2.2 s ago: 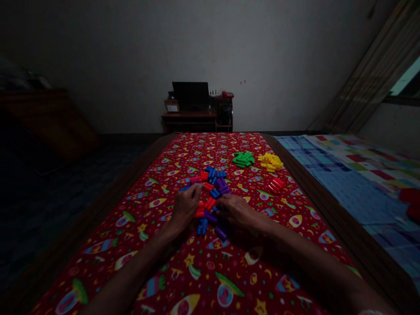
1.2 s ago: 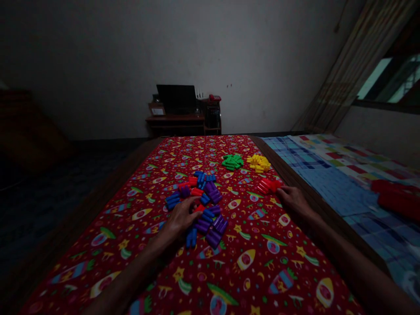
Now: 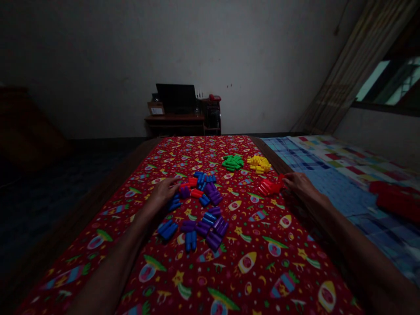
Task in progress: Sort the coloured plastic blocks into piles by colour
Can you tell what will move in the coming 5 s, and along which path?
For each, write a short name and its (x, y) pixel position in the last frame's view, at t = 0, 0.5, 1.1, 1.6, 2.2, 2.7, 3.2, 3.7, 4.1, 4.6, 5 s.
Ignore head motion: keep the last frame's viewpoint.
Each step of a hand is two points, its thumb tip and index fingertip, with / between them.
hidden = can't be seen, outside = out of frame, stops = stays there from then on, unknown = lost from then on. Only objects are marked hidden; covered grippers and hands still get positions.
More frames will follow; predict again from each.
red plastic block: (184, 186) (184, 187) (218, 197) (274, 186) (276, 187) hidden hidden hidden hidden hidden hidden
red plastic block: (196, 193) (196, 193) (197, 193) (198, 193) (221, 204) (275, 185) hidden hidden hidden hidden hidden
red plastic block: (193, 182) (193, 182) (193, 182) (193, 182) (193, 182) (193, 182) (189, 181) (248, 193) (276, 181) hidden hidden
red plastic block: hidden hidden hidden hidden hidden hidden hidden (204, 177) (203, 178) (215, 186) (236, 193)
left hand: (181, 183)/(182, 182) (186, 187)/(181, 187) (210, 191)/(210, 189) (199, 197)/(198, 193) (221, 205)/(221, 205) (188, 179)/(191, 175) (192, 186)/(190, 176) (215, 194)/(218, 194) (205, 182)/(204, 178) (212, 189)/(214, 187) (210, 197)/(210, 195)
right hand: (282, 177)/(283, 183) (278, 171)/(278, 179) (222, 194)/(218, 194) (278, 183)/(275, 186) (226, 210)/(218, 205) (276, 193)/(274, 192) (260, 192)/(253, 192) (252, 191)/(248, 191) (274, 177)/(274, 184) (244, 188)/(238, 183) (242, 193)/(237, 194)

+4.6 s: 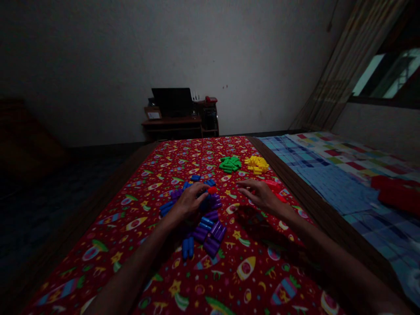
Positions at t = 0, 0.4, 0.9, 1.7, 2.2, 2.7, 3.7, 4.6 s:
red plastic block: (211, 190) (233, 196) (270, 199) (268, 200) hidden hidden hidden hidden
purple plastic block: hidden hidden hidden hidden hidden hidden (209, 203) (225, 187)
purple plastic block: hidden hidden hidden hidden hidden hidden (172, 231) (188, 194)
bunch of blue plastic blocks: hidden hidden hidden (188, 188) (188, 188) (185, 207) stops
left hand: (208, 193)/(211, 191) (206, 201)/(207, 200) (198, 199)/(200, 200) (208, 266)/(223, 247) (167, 207)/(174, 198) (184, 190)/(193, 191) (183, 195)/(190, 197) (195, 195)/(194, 193)
right hand: (240, 190)/(235, 186) (239, 196)/(235, 197) (274, 196)/(272, 196) (215, 201)/(214, 187) (203, 170)/(200, 171) (201, 178)/(194, 187) (216, 207)/(217, 204) (223, 190)/(222, 187)

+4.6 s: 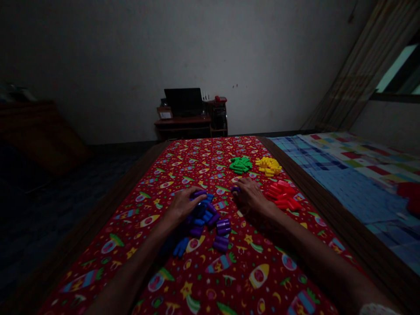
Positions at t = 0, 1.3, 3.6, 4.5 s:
purple plastic block: (196, 232) (196, 232) (238, 190) hidden
left hand: (206, 195)/(204, 193) (194, 203)/(200, 194) (197, 234)/(202, 230) (200, 205)/(199, 202)
right hand: (233, 192)/(232, 188) (227, 206)/(226, 206) (237, 181)/(235, 183) (235, 196)/(236, 197)

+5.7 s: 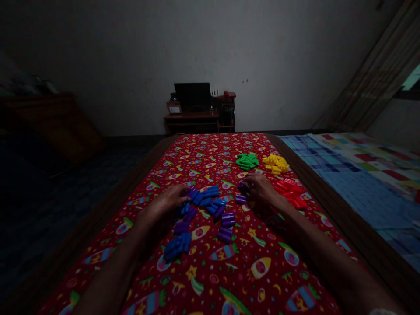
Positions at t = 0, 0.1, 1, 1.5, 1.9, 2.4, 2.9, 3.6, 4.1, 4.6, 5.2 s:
purple plastic block: (228, 220) (228, 220) (251, 180) hidden hidden hidden hidden hidden hidden hidden hidden
purple plastic block: (225, 234) (225, 234) (225, 234) (225, 234) (225, 234) (225, 234) (225, 234) (225, 234) (225, 234) (226, 226) (226, 216)
purple plastic block: (192, 193) (192, 192) (193, 190) (194, 181) (229, 185) (244, 184) hidden hidden hidden hidden hidden
purple plastic block: hidden hidden hidden hidden hidden (185, 191) (231, 185) (241, 181) hidden hidden hidden
purple plastic block: (190, 214) (190, 214) (190, 214) (190, 214) (190, 214) (190, 214) (190, 214) (217, 189) (250, 171) hidden hidden
left hand: (189, 197)/(192, 189) (191, 198)/(193, 188) (193, 196)/(195, 184) (195, 186)/(193, 177) (210, 196)/(210, 189) (191, 196)/(187, 195) (206, 204)/(201, 201) (214, 191)/(212, 185) (222, 216)/(221, 211) unknown
right hand: (245, 184)/(243, 186) (245, 183)/(243, 186) (250, 187)/(249, 179) (245, 184)/(242, 175) (232, 188)/(225, 184) (243, 177)/(241, 178) (233, 188)/(229, 185) (225, 194)/(219, 185) (250, 171)/(246, 171) (242, 176)/(238, 180) (242, 186)/(237, 183)

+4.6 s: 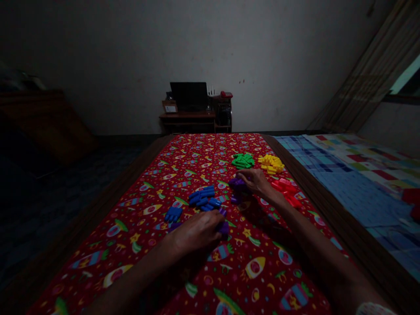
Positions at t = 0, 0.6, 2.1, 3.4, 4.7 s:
purple plastic block: (221, 227) (222, 217) hidden hidden hidden
pile of purple plastic blocks: (237, 184) (237, 184) (240, 182) (239, 179) (248, 182)
right hand: (238, 176)/(234, 180) (238, 186)/(233, 183) (253, 173)/(251, 177) (247, 164)/(247, 172) (299, 170)/(292, 170)

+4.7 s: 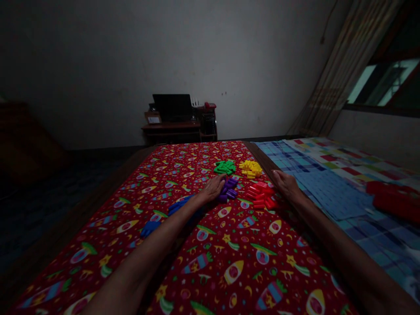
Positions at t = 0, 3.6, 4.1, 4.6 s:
pile of purple plastic blocks: (228, 189) (224, 190) (218, 192) (222, 191)
pile of red plastic blocks: (262, 195) (260, 185) (260, 185) (254, 188)
right hand: (273, 174)/(268, 174) (236, 187)/(231, 178) (225, 185)/(221, 178) (256, 174)/(256, 183)

